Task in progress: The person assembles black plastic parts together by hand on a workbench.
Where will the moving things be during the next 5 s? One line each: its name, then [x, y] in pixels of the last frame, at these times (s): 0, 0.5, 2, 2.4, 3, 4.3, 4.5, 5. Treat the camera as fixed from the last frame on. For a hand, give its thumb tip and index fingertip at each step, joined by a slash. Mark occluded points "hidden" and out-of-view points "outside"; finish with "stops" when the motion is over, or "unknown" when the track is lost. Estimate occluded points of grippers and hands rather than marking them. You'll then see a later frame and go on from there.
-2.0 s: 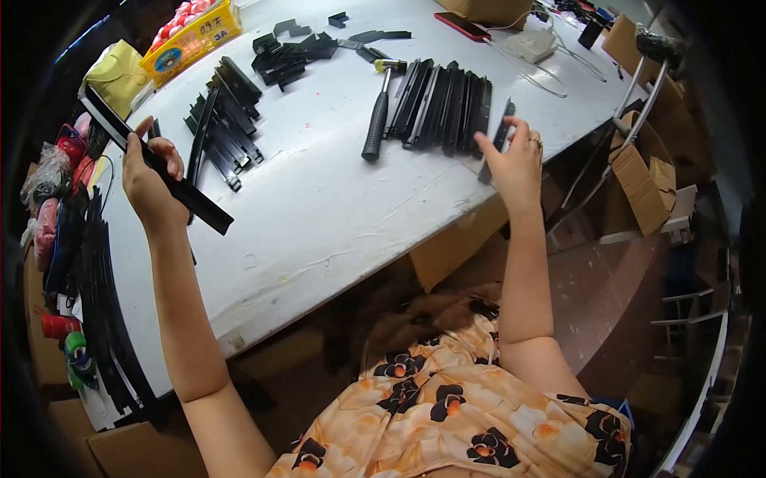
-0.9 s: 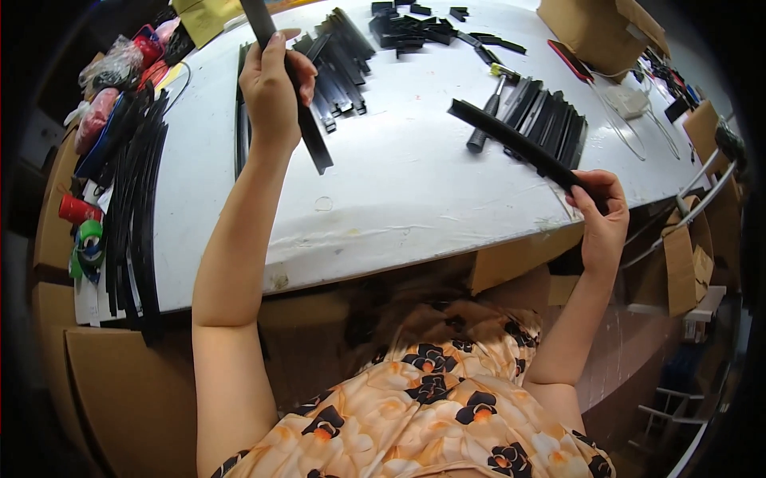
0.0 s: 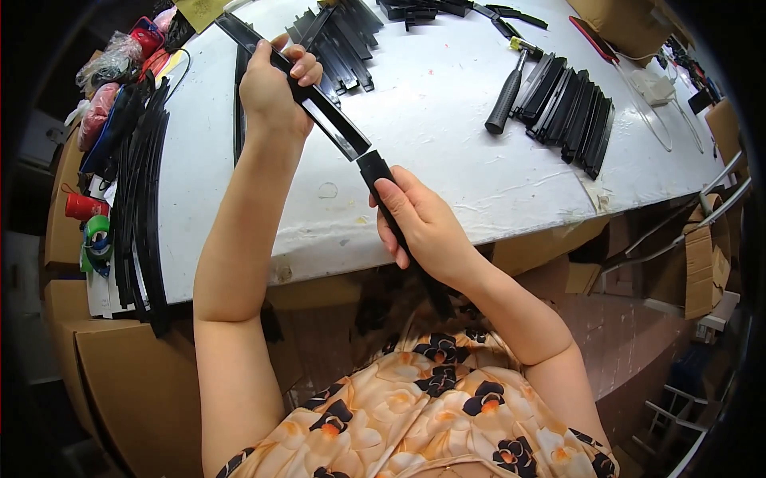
black plastic channel strip with metal insert: [297, 86] [293, 86] hidden [22, 263] [201, 67] [257, 50] stops
black plastic cover strip: [403, 233] [395, 221] [190, 238] [178, 238] [209, 164] [257, 134] stops
black plastic channel strip with metal insert: [290, 76] [290, 76] [290, 76] [290, 76] [290, 76] [308, 39] [305, 66] [339, 49]
right hand: [384, 178]/[375, 206] [379, 183]/[378, 211] [438, 141]/[390, 156] [427, 152]/[384, 161] [393, 174]/[376, 171] [594, 147]/[618, 149] [592, 145]/[611, 154] [600, 141]/[605, 152]

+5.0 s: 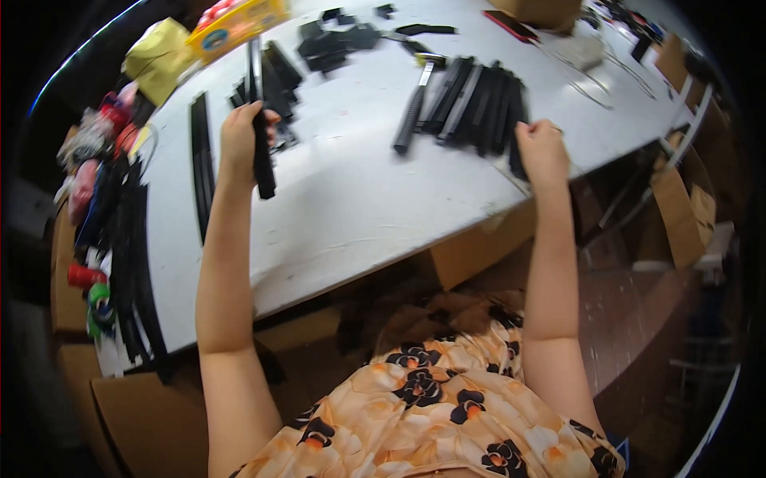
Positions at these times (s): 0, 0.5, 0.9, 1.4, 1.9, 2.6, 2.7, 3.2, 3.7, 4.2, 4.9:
black plastic channel strip with metal insert: [259, 119] [339, 96] [255, 111] [237, 121] [247, 123] [330, 88] [335, 92] [332, 93] [328, 102] [320, 100] [364, 141]
black plastic cover strip: [519, 129] [547, 125] [407, 160] [396, 213] [405, 182] [503, 122] [505, 122] [510, 115] [534, 117] [523, 113] [494, 134]
left hand: [259, 104]/[268, 111] [328, 59]/[346, 52] [234, 86]/[255, 85] [216, 99]/[232, 100] [220, 110]/[239, 105] [319, 93]/[280, 126] [321, 96]/[280, 128] [325, 100]/[281, 127] [339, 102]/[294, 126] [338, 100]/[294, 124] [416, 156]/[350, 148]
right hand: [523, 125]/[534, 134] [539, 126]/[547, 129] [422, 193]/[405, 175] [375, 219]/[368, 211] [387, 170]/[386, 167] [519, 155]/[512, 131] [529, 153]/[520, 129] [539, 151]/[527, 125] [558, 143]/[546, 124] [553, 141]/[540, 123] [484, 153]/[494, 152]

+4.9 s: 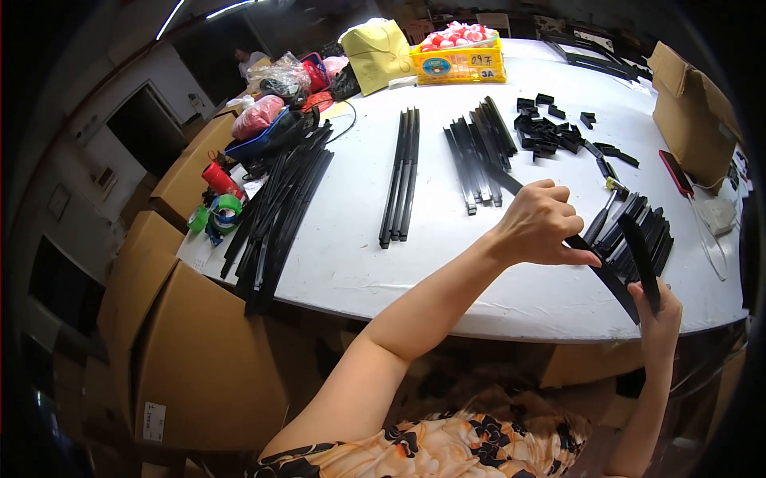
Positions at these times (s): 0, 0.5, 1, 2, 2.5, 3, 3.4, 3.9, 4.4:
black plastic channel strip with metal insert: [569, 239] [589, 201] [508, 145] [485, 158] [487, 179] [481, 174] [475, 170] [471, 166] [503, 215]
black plastic cover strip: [645, 275] [632, 282] [585, 274] [610, 268] [597, 287] [587, 282] [588, 282] [578, 285] [558, 310]
left hand: [594, 268]/[553, 238] [602, 213]/[592, 212] [520, 137]/[533, 150] [493, 144]/[503, 144] [476, 160]/[490, 168] unknown
right hand: [634, 287]/[639, 289] [610, 288]/[607, 286] [583, 295]/[570, 290] [604, 278]/[595, 262] [600, 281]/[609, 285] [592, 282]/[596, 284] [590, 281]/[597, 284] [577, 281]/[585, 283] [566, 285]/[568, 285]

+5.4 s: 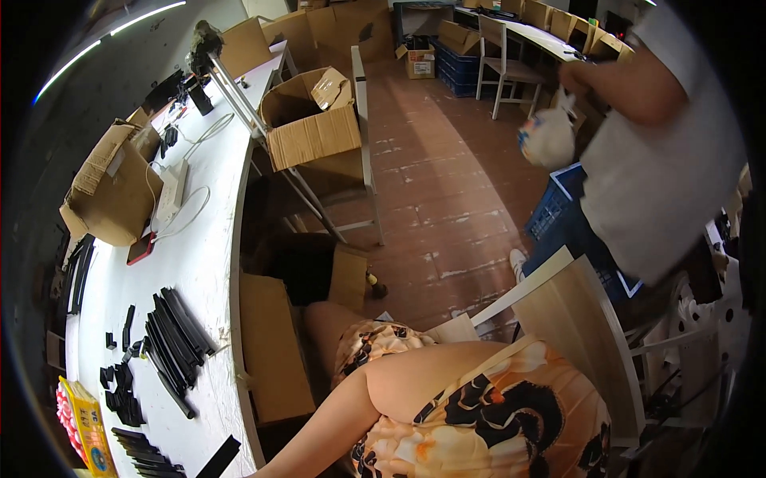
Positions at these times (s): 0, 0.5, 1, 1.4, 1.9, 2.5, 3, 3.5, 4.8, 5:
right hand: outside [181, 398]/[180, 406] [197, 420]/[206, 419] [204, 430]/[208, 422] [205, 426]/[209, 419] [211, 432]/[215, 426] [180, 402]/[186, 399] [187, 341]/[182, 326] [179, 310]/[176, 296] [182, 310]/[177, 296]

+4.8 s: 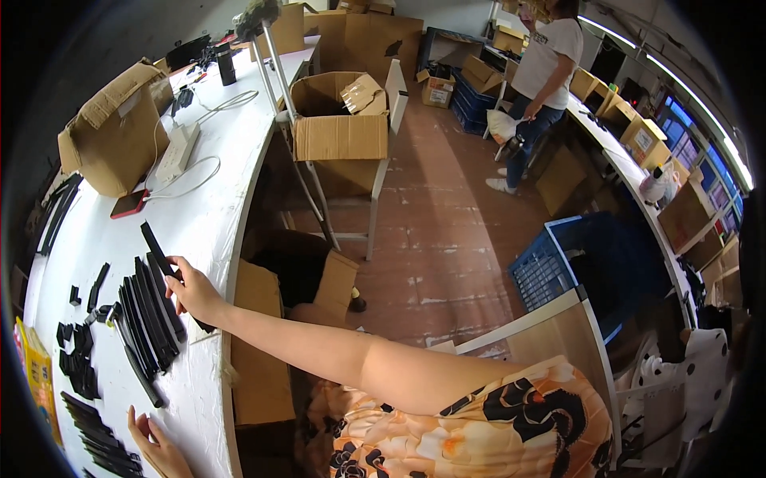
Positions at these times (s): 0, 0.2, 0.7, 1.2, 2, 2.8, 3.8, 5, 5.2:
black plastic cover strip: [171, 278] [172, 280] [179, 277] [177, 280] [185, 270] [162, 373] [200, 386] [227, 415] [232, 415]
left hand: [146, 423]/[130, 407] [149, 422]/[132, 408] [151, 424]/[132, 409] [152, 424]/[132, 412] [189, 423]/[189, 438] unknown
right hand: [167, 279]/[165, 263] [170, 279]/[167, 263] [171, 278]/[169, 263] [171, 280]/[169, 265] [172, 268]/[172, 261] [162, 373]/[163, 380] [213, 396]/[215, 401] [241, 412]/[237, 415] [243, 412]/[236, 411]

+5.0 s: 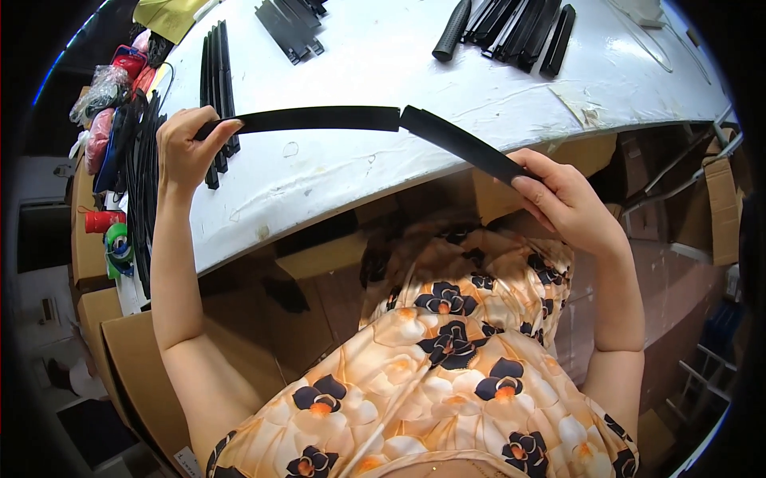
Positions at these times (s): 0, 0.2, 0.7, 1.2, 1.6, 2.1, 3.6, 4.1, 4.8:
black plastic cover strip: [485, 155] [485, 163] [501, 211] [491, 191] [335, 299] [149, 245] [229, 142] [232, 116] [232, 116]
black plastic channel strip with metal insert: [299, 117] [306, 121] [322, 158] [308, 2] [141, 129] [25, 234] [226, 47] stops
black plastic channel strip with metal insert: hidden hidden hidden hidden [271, 34] [271, 34] [271, 34] [271, 34] [247, 22]
left hand: [242, 122]/[209, 135] [244, 124]/[208, 133] [262, 142]/[206, 142] unknown
right hand: [513, 182]/[499, 173] [512, 183]/[502, 170] [518, 224]/[507, 206] [491, 209]/[475, 203] [370, 260]/[349, 252] [389, 96]/[367, 74] [398, 107]/[390, 102] [521, 29]/[518, 22] [554, 53]/[573, 37]

